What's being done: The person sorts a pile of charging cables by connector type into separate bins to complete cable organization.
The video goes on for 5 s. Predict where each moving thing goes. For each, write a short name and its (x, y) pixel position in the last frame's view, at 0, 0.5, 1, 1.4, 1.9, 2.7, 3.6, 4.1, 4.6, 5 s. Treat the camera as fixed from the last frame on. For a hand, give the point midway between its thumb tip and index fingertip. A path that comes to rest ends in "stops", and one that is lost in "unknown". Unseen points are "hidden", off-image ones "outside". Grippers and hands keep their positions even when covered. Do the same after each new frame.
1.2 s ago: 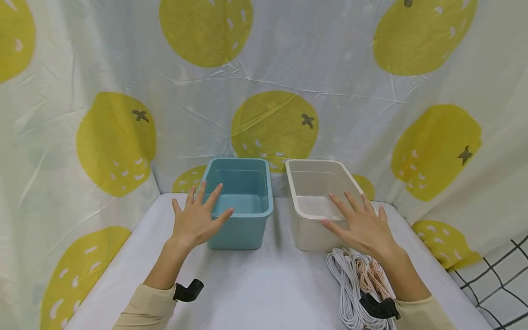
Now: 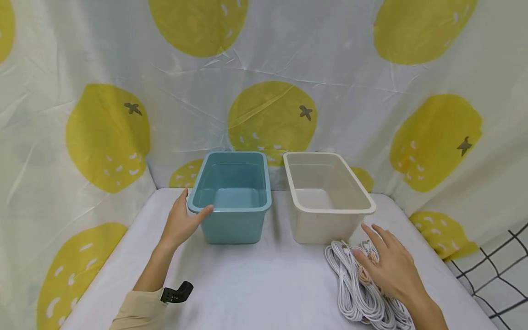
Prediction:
pink coiled charging cable: hidden hidden hidden (370, 269) (377, 272) (383, 275) (366, 237) (347, 219) (321, 200) (306, 187)
right hand: (365, 237) (365, 257) (367, 268) (371, 267) (382, 272) (392, 278) (371, 239) (350, 222) (325, 203) (310, 192)

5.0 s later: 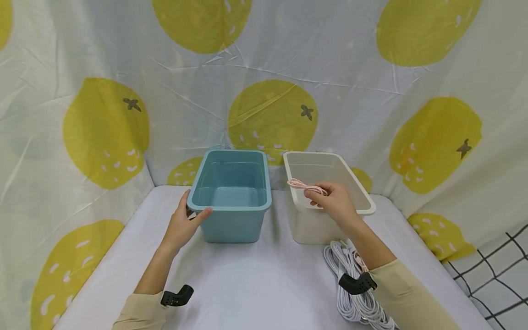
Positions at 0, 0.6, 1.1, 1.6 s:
pink coiled charging cable: (307, 187) (281, 177) (262, 170) (245, 172)
right hand: (311, 191) (285, 181) (264, 174) (250, 174)

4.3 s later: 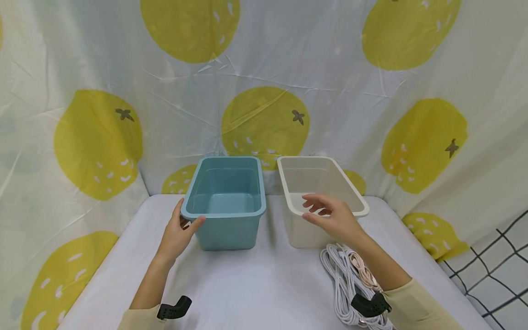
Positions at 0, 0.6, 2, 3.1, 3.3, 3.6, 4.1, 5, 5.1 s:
pink coiled charging cable: (362, 271) (362, 271) (362, 271) (362, 269) (363, 268) (364, 268) (367, 262) (353, 245) (350, 243)
right hand: (308, 208) (326, 222) (367, 253) (364, 272) (364, 271) (367, 271) (368, 263) (354, 246) (352, 243)

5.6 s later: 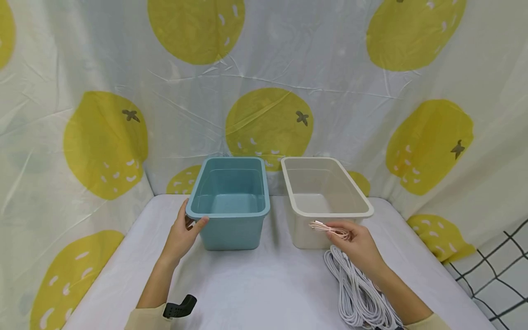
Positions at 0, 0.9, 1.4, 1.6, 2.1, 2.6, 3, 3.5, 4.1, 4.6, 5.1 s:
pink coiled charging cable: (330, 230) (285, 204) (260, 193) (254, 188) (248, 199) (242, 209) stops
right hand: (332, 231) (286, 206) (263, 194) (255, 188) (247, 175) (254, 178) (260, 180) (269, 183) (283, 191) (300, 203) (320, 218)

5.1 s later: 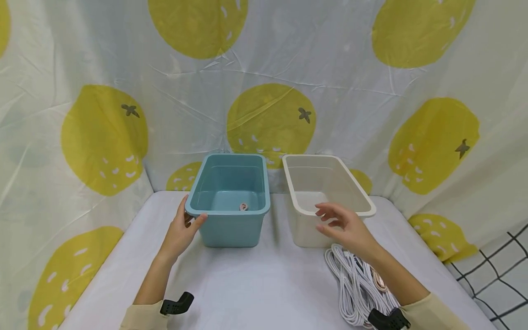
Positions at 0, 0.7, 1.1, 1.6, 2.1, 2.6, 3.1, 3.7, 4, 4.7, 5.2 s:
pink coiled charging cable: (380, 281) (380, 281) (380, 281) (380, 281) (380, 281) (377, 272) (377, 270) (382, 261) (384, 253) (367, 238) (349, 224)
right hand: (322, 218) (354, 237) (375, 250) (385, 259) (386, 265) (382, 271) (382, 269) (388, 262) (386, 253) (369, 238) (352, 225)

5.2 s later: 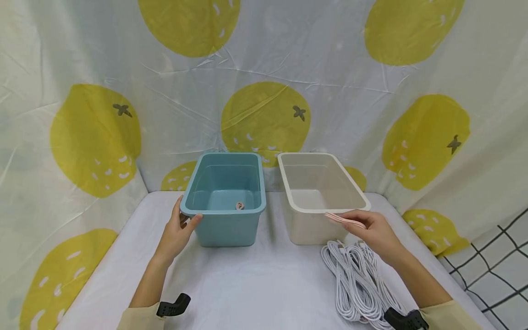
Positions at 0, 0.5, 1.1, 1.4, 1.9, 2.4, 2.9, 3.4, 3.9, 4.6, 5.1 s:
pink coiled charging cable: (345, 221) (316, 205) (281, 189) (261, 190) (241, 185) hidden hidden hidden hidden hidden hidden
left hand: (197, 205) (196, 205) (196, 205) (197, 205) (196, 206) (197, 206) (197, 205) (188, 197) (217, 186) (256, 184) (289, 197)
right hand: (347, 222) (317, 206) (283, 191) (263, 190) (242, 186) (240, 185) (245, 186) (260, 185) (281, 185) (307, 189) (326, 198)

